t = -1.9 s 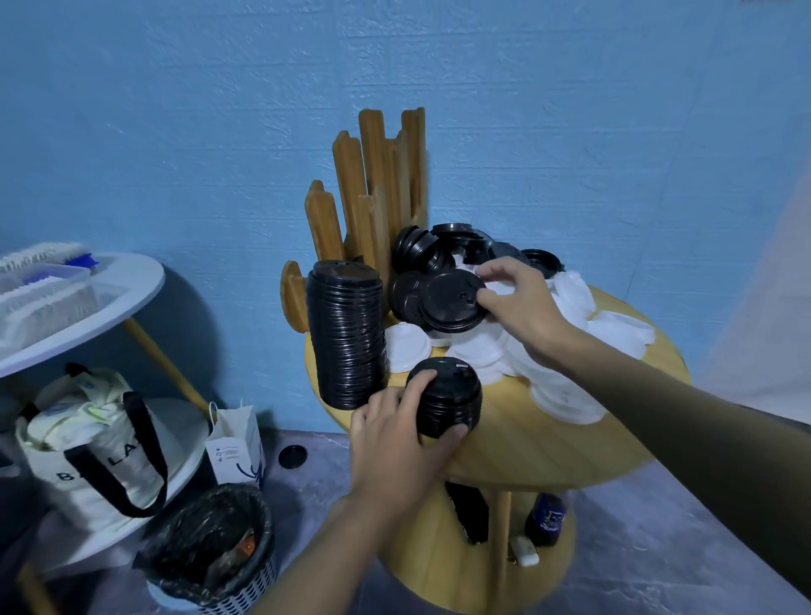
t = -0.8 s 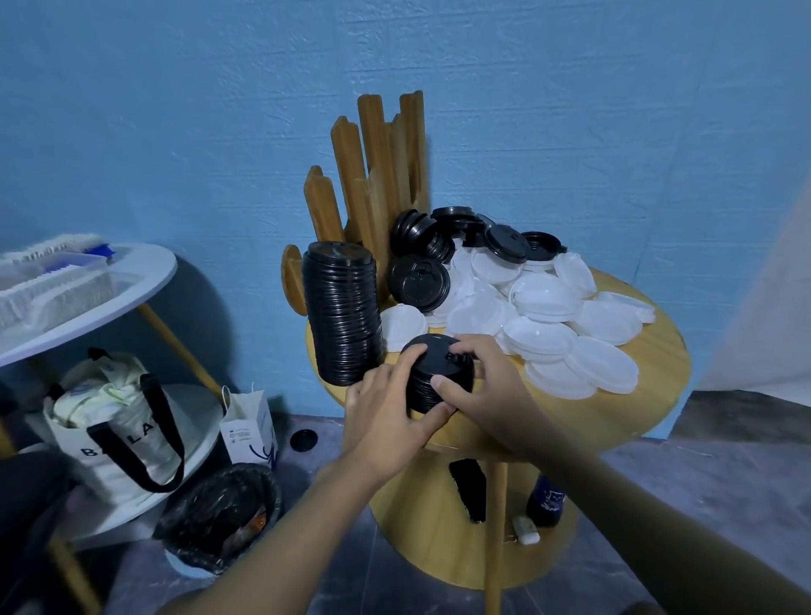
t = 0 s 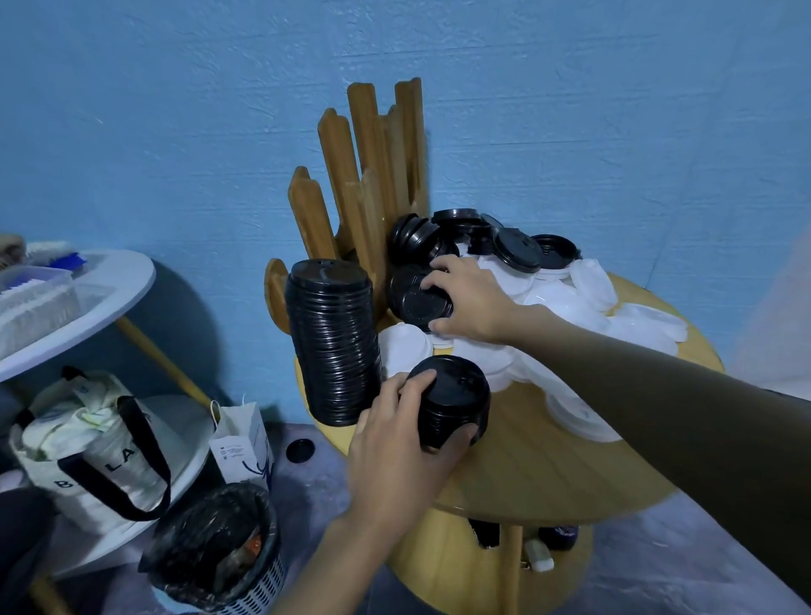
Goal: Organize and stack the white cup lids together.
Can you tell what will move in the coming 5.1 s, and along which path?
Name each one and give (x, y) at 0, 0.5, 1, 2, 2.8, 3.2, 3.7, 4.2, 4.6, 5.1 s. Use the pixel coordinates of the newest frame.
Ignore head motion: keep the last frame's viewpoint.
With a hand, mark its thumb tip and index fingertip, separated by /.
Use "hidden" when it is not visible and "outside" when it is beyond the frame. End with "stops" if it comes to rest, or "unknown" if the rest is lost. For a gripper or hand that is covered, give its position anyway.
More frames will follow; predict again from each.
black cup lid: (424, 302) (423, 292) (471, 344) (451, 379) (451, 379) (451, 379) hidden hidden hidden hidden
black cup lid: hidden hidden (406, 300) (406, 300) (406, 291) (435, 291) (452, 376) stops
left hand: (470, 424)/(432, 369) (469, 423)/(431, 371) (470, 423)/(400, 352) (471, 421)/(437, 363) (469, 423)/(435, 373) (472, 421)/(437, 364) (471, 419)/(394, 347) (470, 420)/(432, 366) stops
right hand: (428, 323)/(422, 283) (426, 313)/(423, 275) (476, 363)/(477, 341) (437, 332)/(438, 303) (407, 310)/(408, 273) (436, 312)/(442, 287) (461, 392)/(448, 368) (444, 372)/(444, 361) (414, 308)/(416, 276) (406, 310)/(408, 274)

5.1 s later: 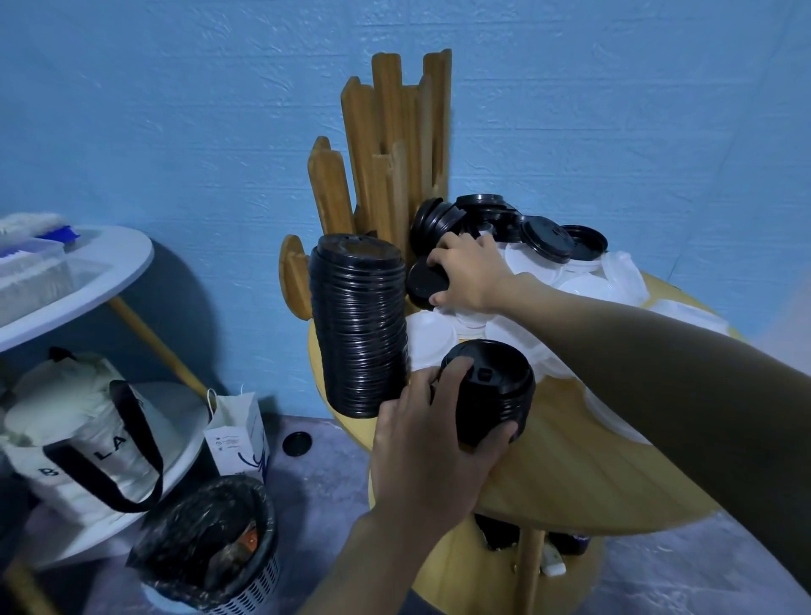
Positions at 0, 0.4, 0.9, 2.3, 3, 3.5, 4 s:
black cup lid: (428, 281) (471, 273) (495, 363) (488, 362) hidden hidden hidden
black cup lid: (546, 237) (546, 237) (546, 237) (548, 224) (488, 359) stops
left hand: (509, 419)/(466, 360) (511, 415)/(466, 354) (511, 412)/(433, 333) (512, 421)/(477, 354) (507, 414)/(436, 334) (511, 412)/(465, 345) (513, 423)/(470, 354)
right hand: (429, 298)/(431, 259) (469, 297)/(477, 269) (509, 382)/(494, 361) (527, 237)/(549, 223) (493, 378)/(471, 350) (469, 300)/(469, 266) (416, 257)/(426, 188)

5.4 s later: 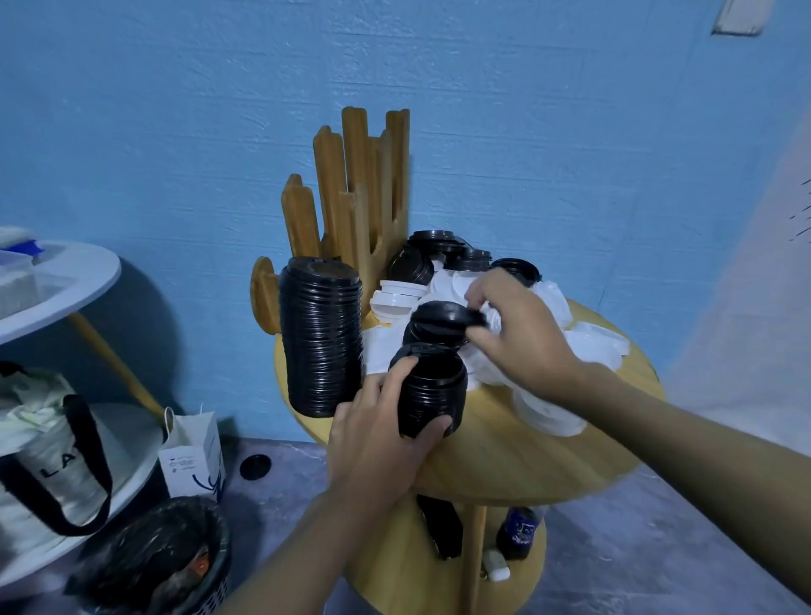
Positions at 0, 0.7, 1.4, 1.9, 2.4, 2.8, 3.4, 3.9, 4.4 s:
black cup lid: (447, 317) (435, 367) (434, 368) (434, 368) hidden hidden hidden hidden hidden
black cup lid: (435, 334) (430, 335) (434, 329) (443, 309) (441, 353) (435, 363) (425, 363) (425, 363) hidden
black cup lid: hidden hidden hidden (435, 333) (435, 333) (435, 333) (435, 337) (462, 323) (435, 355)
left hand: (445, 408)/(408, 351) (452, 422)/(407, 346) (451, 423)/(411, 357) (450, 423)/(412, 356) (450, 421)/(392, 344) (453, 419)/(412, 343) (447, 424)/(406, 352) (446, 420)/(400, 346) (450, 418)/(394, 336)
right hand: (473, 328)/(474, 312) (445, 392)/(432, 375) (439, 344)/(440, 319) (436, 321)/(451, 304) (445, 372)/(445, 355) (440, 366)/(431, 360) (436, 360)/(439, 337) (462, 334)/(468, 315) (436, 376)/(430, 360)

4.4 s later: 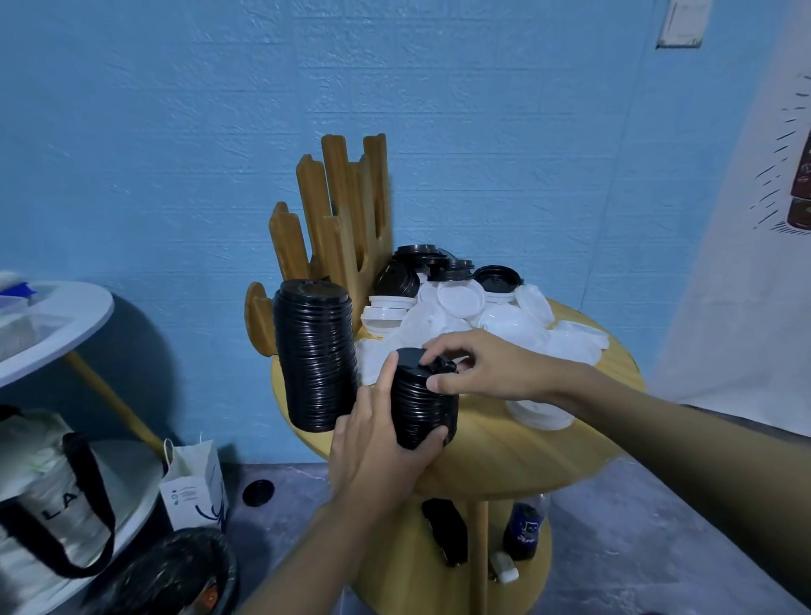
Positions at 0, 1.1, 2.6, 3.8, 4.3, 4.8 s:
black cup lid: (451, 269) (445, 267) (443, 368) (440, 363) (440, 363) hidden
black cup lid: (497, 278) (497, 278) (497, 278) (480, 281) (471, 302) (439, 359)
left hand: (442, 421)/(383, 348) (464, 412)/(424, 361) (465, 415)/(428, 347) (466, 416)/(431, 354) (467, 414)/(426, 349) (466, 412)/(413, 340)
right hand: (425, 382)/(419, 368) (435, 279)/(451, 265) (441, 387)/(425, 367) (475, 283)/(488, 290) (483, 291)/(477, 273) (439, 366)/(431, 351)

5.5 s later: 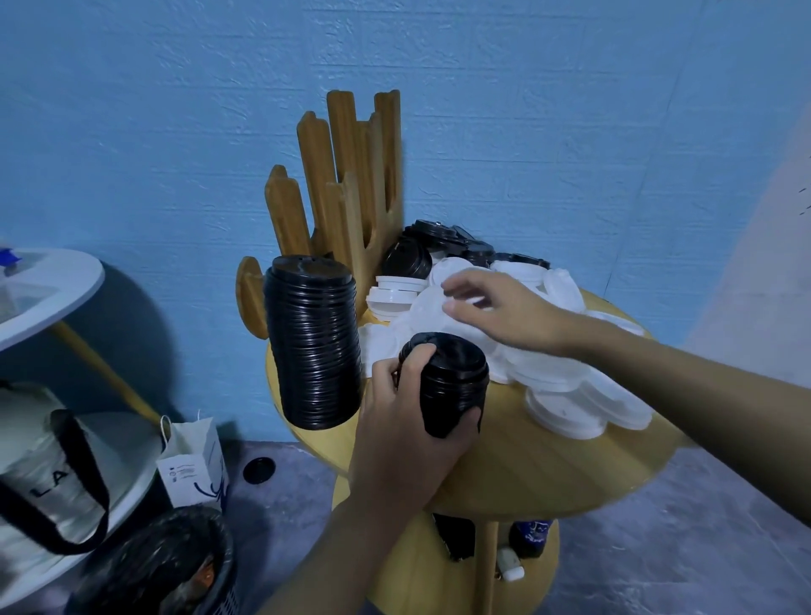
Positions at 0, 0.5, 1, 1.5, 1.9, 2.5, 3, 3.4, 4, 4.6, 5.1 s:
black cup lid: (405, 260) (403, 259) (402, 260) (417, 247) (440, 335) (432, 344) (432, 344) (432, 344) (432, 344) (432, 344) hidden
black cup lid: hidden hidden hidden hidden (407, 263) (407, 263) (400, 260) (400, 261) (406, 259) (427, 247) (436, 317)
left hand: (476, 412)/(432, 346) (466, 402)/(423, 335) (471, 408)/(430, 339) (473, 404)/(428, 336) (470, 401)/(399, 322) (466, 402)/(426, 341) (462, 399)/(422, 336) (466, 401)/(426, 338) (463, 402)/(426, 338) (464, 398)/(421, 336) (462, 396)/(398, 318)
right hand: (443, 303)/(438, 291) (414, 270)/(399, 243) (407, 274)/(400, 249) (409, 270)/(416, 245) (457, 364)/(433, 334) (433, 313)/(427, 311) (395, 268)/(397, 246) (400, 274)/(396, 258) (409, 272)/(408, 251) (429, 259)/(440, 245) (454, 329)/(454, 318)

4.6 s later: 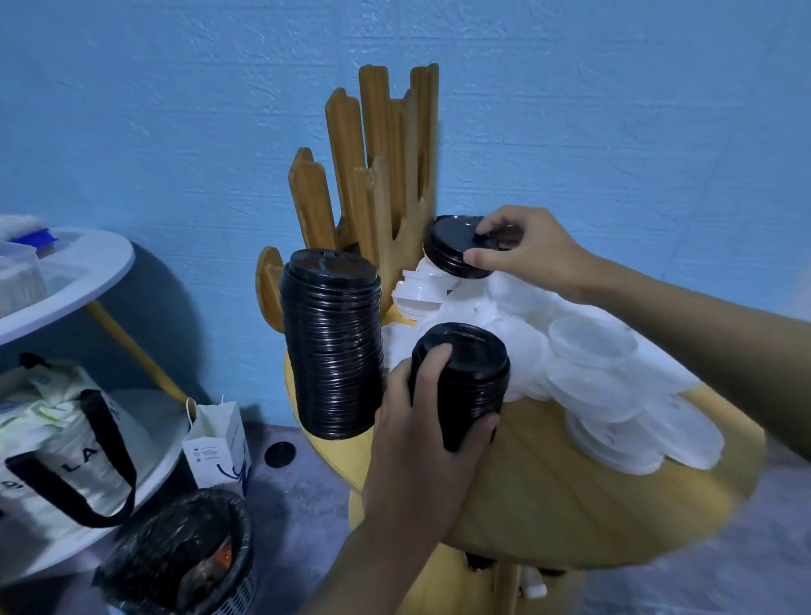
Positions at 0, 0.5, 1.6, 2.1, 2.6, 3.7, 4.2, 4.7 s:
black cup lid: (461, 243) (470, 327) (467, 337) (466, 343) stops
black cup lid: hidden (511, 249) (511, 249) (511, 249) (511, 249) (511, 249) (501, 239) (553, 284)
left hand: (497, 420)/(452, 347) (494, 417)/(426, 326) (500, 415)/(426, 335) (498, 418)/(441, 348) (499, 419)/(442, 332) (503, 424)/(454, 342) stops
right hand: (462, 257)/(476, 241) (491, 342)/(490, 328) (480, 335)/(487, 340) (478, 347)/(464, 333) (465, 360)/(449, 343) (486, 274)/(478, 269) (492, 263)/(489, 270) (519, 265)/(515, 238)

